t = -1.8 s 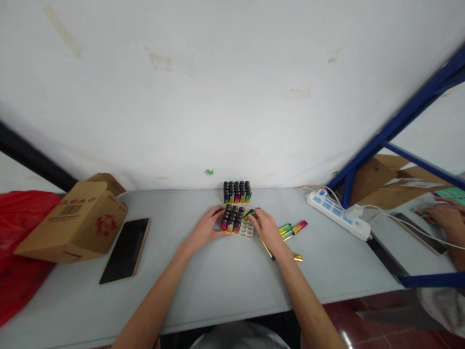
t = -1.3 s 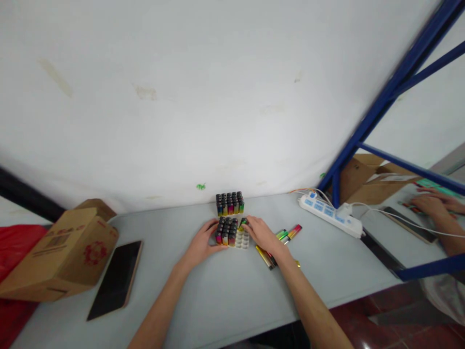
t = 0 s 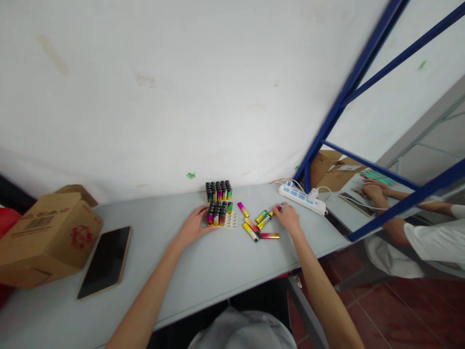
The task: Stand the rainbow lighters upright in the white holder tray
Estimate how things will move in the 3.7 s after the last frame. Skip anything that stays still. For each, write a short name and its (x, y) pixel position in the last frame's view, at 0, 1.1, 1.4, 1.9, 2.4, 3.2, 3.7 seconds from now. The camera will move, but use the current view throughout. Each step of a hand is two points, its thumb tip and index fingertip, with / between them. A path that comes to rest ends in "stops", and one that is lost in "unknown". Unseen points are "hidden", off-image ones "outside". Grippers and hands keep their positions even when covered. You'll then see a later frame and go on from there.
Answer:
red and gold lighter: (275, 211) (245, 197) (241, 205) (236, 209) (237, 203) (230, 211) (229, 213)
right hand: (276, 208)/(281, 205) (243, 185)/(244, 202) (239, 197)/(239, 210) (236, 203)/(237, 215) (239, 197)/(232, 206) (229, 210)/(229, 211) (237, 204)/(243, 215)

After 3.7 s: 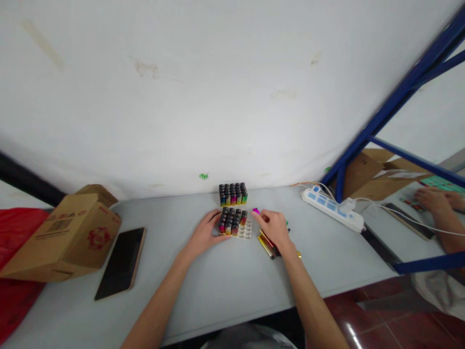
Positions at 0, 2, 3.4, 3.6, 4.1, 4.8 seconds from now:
purple and gold lighter: (256, 212) hidden (245, 222) stops
red and gold lighter: (299, 255) (299, 255) (299, 255) (299, 255) (299, 255) (297, 239)

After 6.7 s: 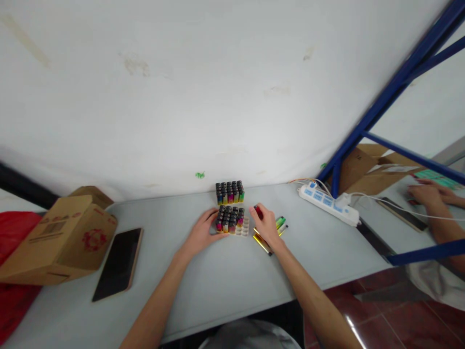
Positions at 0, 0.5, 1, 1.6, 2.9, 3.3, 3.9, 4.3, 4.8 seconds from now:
red and gold lighter: (259, 212) (252, 217) (242, 223) (239, 226) (239, 226) (239, 226) (239, 226) (239, 226) hidden
silver and gold lighter: (283, 230) (283, 230) (283, 230) (283, 230) (269, 212) (263, 214) (257, 215) (252, 220) (244, 227)
right hand: (250, 208)/(255, 216) (246, 217)/(251, 226) (241, 224)/(246, 229) (247, 223)/(256, 231) (264, 201)/(262, 201) unknown

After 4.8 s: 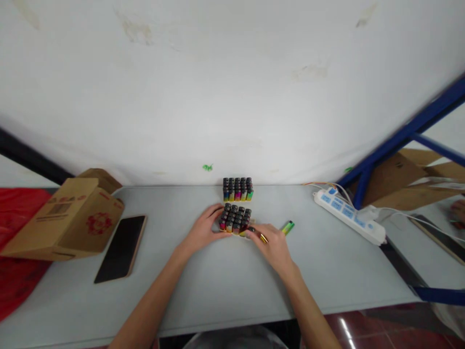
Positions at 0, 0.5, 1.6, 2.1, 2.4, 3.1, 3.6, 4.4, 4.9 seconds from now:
green and gold lighter: (287, 228) (287, 228) (273, 205) (271, 215) (270, 215) (259, 214) (254, 213) stops
red and gold lighter: (268, 241) (268, 241) (268, 241) (268, 241) (268, 241) (268, 241) (268, 241) (293, 233) (286, 230)
right hand: (248, 232)/(245, 230) (245, 232)/(257, 241) (266, 197)/(268, 211) (263, 207)/(267, 221) (262, 209)/(264, 220) (258, 210)/(261, 221) (258, 220)/(259, 214) (289, 231)/(291, 232) (286, 220)/(282, 218)

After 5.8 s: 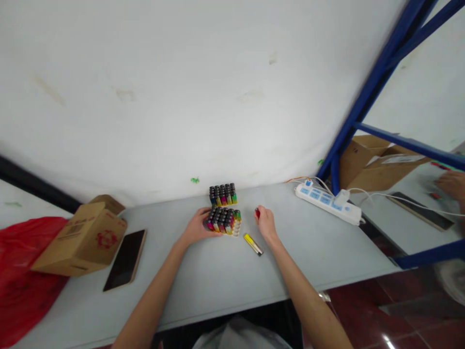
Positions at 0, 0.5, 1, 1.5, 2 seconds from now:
red and gold lighter: (258, 213) (250, 214) (242, 215) stops
right hand: (257, 204)/(256, 220) (247, 211)/(244, 213) (243, 214)/(245, 217) (238, 218)/(239, 221) (246, 243)/(249, 241)

